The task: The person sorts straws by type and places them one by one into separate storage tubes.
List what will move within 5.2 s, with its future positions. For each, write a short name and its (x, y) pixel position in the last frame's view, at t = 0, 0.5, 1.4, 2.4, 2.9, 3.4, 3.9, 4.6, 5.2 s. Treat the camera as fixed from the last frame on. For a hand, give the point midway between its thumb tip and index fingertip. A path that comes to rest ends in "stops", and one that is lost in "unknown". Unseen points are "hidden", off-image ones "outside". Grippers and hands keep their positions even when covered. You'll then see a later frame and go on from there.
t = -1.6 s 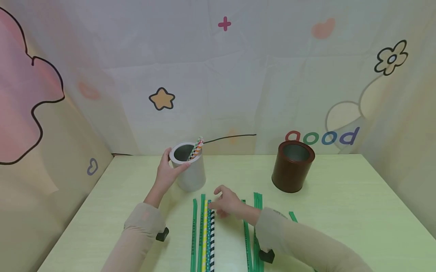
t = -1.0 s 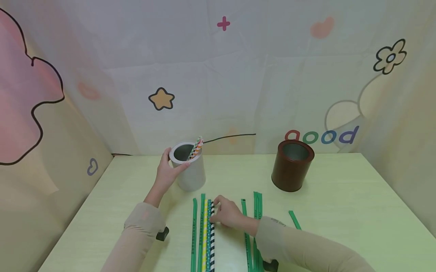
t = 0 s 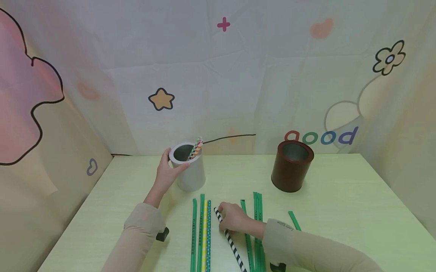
black-and-white striped straw: (230, 240) (231, 236) (220, 175) (213, 131) (209, 138) (204, 143) (193, 151) stops
right hand: (221, 215) (221, 209) (219, 149) (227, 116) (221, 127) (214, 136) (212, 147) (212, 169) (212, 188)

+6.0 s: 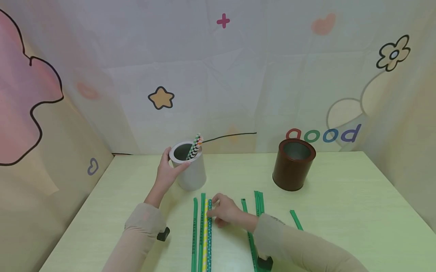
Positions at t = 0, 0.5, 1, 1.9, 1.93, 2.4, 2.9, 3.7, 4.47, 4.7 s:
teal polka-dot straw: (209, 236) (211, 237) (228, 238) (234, 233) (234, 230) (224, 197) (214, 156) (213, 132) (206, 139) (203, 142)
right hand: (212, 204) (212, 208) (220, 212) (224, 204) (224, 203) (219, 171) (220, 135) (225, 118) (215, 130) (212, 134)

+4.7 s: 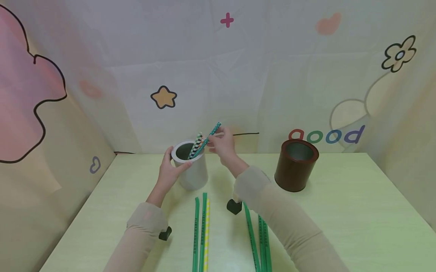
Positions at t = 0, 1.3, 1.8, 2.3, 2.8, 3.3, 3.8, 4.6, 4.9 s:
yellow straw: (207, 236) (207, 236) (207, 236) (207, 236) (206, 236) (219, 237) (230, 236) (231, 215) (226, 189)
right hand: (214, 134) (211, 166) (212, 181) (210, 196) (208, 205) (215, 211) (220, 212) (222, 187) (221, 165)

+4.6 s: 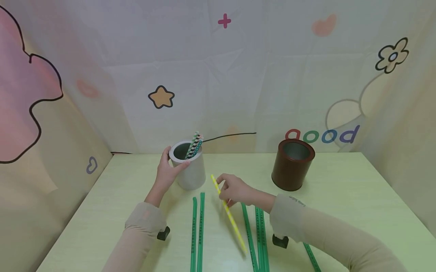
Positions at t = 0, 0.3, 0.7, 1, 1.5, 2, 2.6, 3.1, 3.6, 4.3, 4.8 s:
yellow straw: (229, 214) (223, 189) (219, 160) (214, 137) (211, 129) (209, 137) (199, 147) (194, 150) stops
right hand: (220, 186) (219, 165) (221, 138) (223, 120) (222, 117) (219, 128) (211, 138) (218, 147) (228, 155) (257, 161) (299, 148)

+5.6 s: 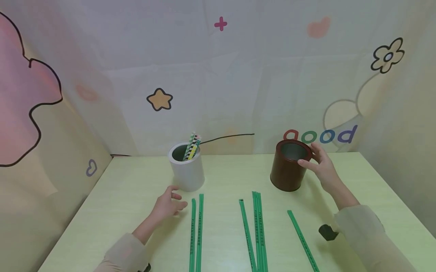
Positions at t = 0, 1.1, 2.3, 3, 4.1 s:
green wrapped straw: (192, 236) (189, 237) (199, 203) (244, 141) (276, 141)
left hand: (188, 190) (198, 202) (214, 170) (235, 121) (268, 132)

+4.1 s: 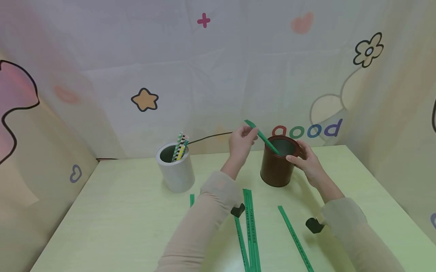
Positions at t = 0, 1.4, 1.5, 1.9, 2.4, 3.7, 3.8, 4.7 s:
green wrapped straw: (192, 200) (192, 200) (192, 200) (192, 200) (191, 235) (203, 203) (206, 196) (223, 120)
left hand: (256, 129) (215, 178) (211, 182) (200, 194) (197, 200) (219, 172) (222, 166) (217, 104)

